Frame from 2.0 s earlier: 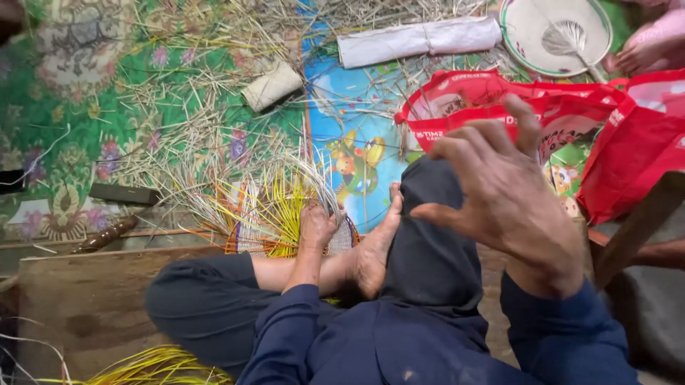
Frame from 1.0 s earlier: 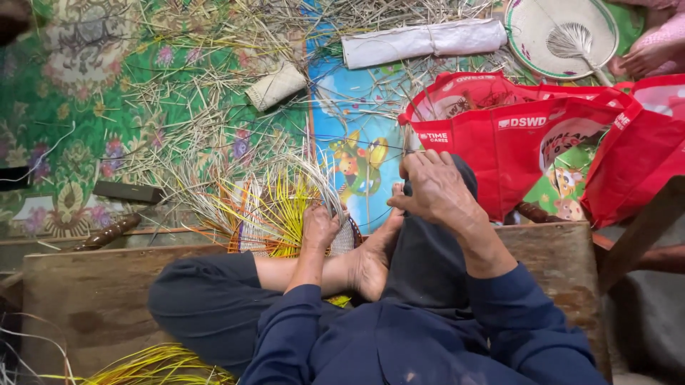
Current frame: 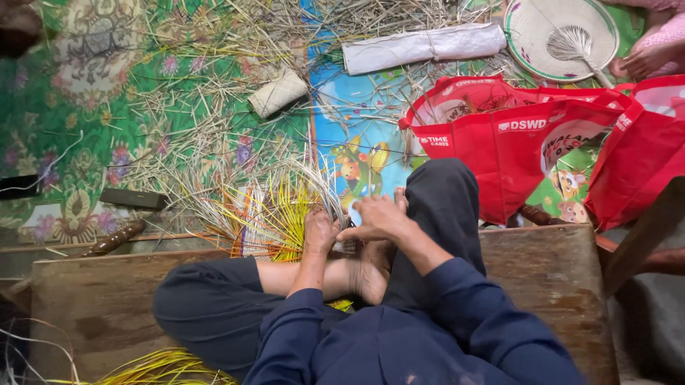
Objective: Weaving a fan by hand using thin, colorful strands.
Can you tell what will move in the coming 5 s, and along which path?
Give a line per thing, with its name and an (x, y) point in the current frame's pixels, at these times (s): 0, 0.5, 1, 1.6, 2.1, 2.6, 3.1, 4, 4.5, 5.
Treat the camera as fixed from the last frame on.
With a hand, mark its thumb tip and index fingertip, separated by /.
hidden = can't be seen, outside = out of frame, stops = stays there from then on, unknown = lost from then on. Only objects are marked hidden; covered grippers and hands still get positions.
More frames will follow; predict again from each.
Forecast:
partly woven fan with colorful strands: (295, 219) (296, 216) (293, 221) (300, 230) (302, 232) (300, 229) stops
left hand: (341, 219)/(333, 220) (332, 219)/(330, 218) (340, 222)/(336, 216) (285, 161)/(278, 164) (235, 136)/(196, 149) (345, 213)/(340, 207) (333, 210)/(326, 202) (345, 221)/(342, 217) (348, 225)/(346, 223) (339, 218)/(336, 219)
right hand: (337, 236)/(356, 211) (329, 226)/(336, 221) (327, 163)/(326, 164) (434, 291)/(401, 261) (517, 307)/(530, 315) (357, 210)/(352, 209) (342, 201)/(340, 201) (394, 178)/(398, 180) (350, 207)/(351, 210) (344, 207)/(344, 210)

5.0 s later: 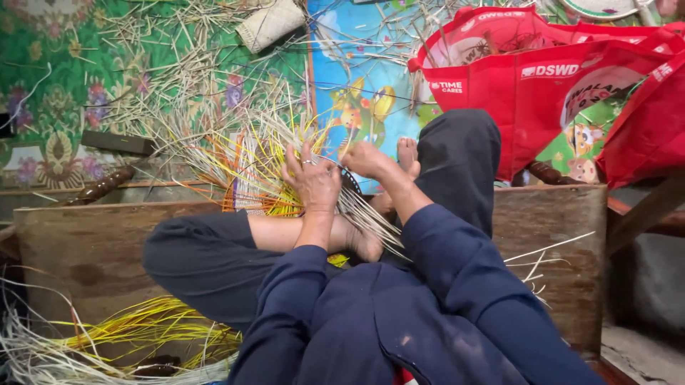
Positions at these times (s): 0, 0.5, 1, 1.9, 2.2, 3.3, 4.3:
left hand: (334, 170)/(331, 171) (345, 177)/(338, 174) (336, 172)/(329, 163) (341, 173)/(330, 164) (328, 166)/(323, 169) (318, 194)/(320, 193) (313, 194)/(322, 189)
right hand: (340, 158)/(341, 162) (397, 102)/(391, 106) (319, 156)/(325, 166) (311, 178)/(307, 182) (338, 164)/(347, 168) (345, 165)/(346, 168) (341, 169)/(342, 169)

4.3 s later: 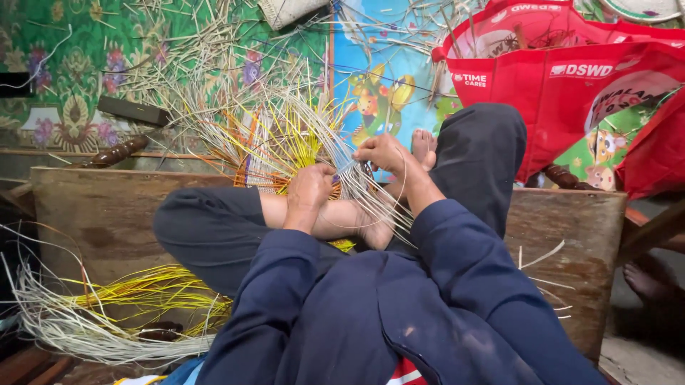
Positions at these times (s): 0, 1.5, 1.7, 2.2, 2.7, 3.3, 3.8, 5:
left hand: (326, 177)/(335, 173) (324, 171)/(329, 164) (324, 168)/(328, 163) (332, 170)/(331, 173) (333, 164)/(332, 167) (331, 167)/(327, 166) (240, 187)/(235, 182) (312, 153)/(315, 158)

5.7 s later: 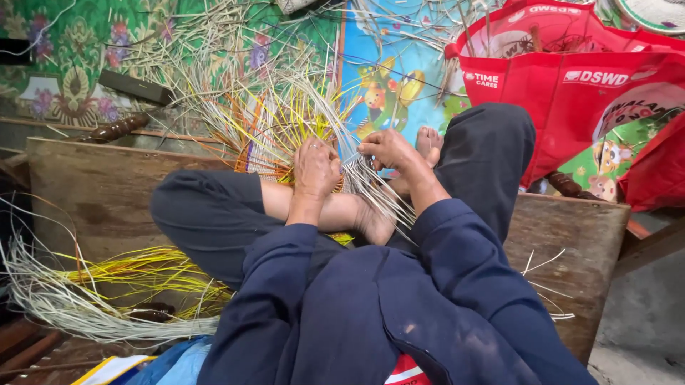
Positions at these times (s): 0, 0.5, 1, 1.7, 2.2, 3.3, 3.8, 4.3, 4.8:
right hand: (363, 149)/(361, 148) (376, 173)/(358, 144) (366, 131)/(353, 129) (351, 174)/(349, 171) (341, 159)/(353, 155) (347, 163)/(352, 160) (338, 156)/(348, 153) (340, 148)/(347, 145) (353, 158)/(357, 155)

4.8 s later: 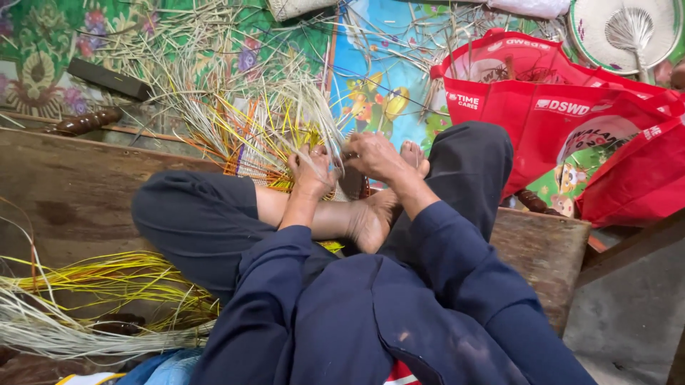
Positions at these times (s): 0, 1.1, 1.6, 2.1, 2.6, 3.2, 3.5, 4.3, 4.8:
right hand: (345, 164)/(349, 161) (351, 156)/(351, 157) (343, 151)/(347, 151) (349, 158)/(352, 157) (352, 166)/(351, 162) (352, 163)/(355, 162) (349, 147)/(352, 150) (355, 157)/(356, 158) (359, 156)/(355, 151)

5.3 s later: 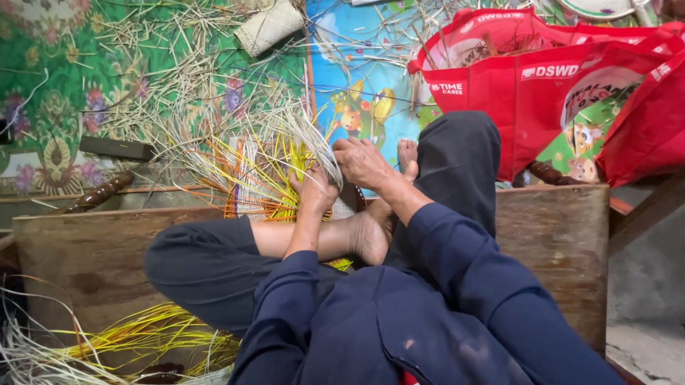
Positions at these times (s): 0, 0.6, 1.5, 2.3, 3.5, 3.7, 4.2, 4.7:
left hand: (331, 186)/(326, 179) (333, 181)/(327, 178) (333, 180)/(330, 175) (279, 139)/(275, 146) (271, 121)/(270, 111) (345, 164)/(340, 160) (320, 158)/(314, 154) (374, 203)/(381, 197)
right hand: (335, 164)/(336, 165) (343, 170)/(345, 171) (331, 150)/(332, 154) (334, 227)/(341, 219) (470, 208)/(481, 211) (372, 166)/(372, 165) (337, 160)/(333, 157) (418, 68)/(428, 66)

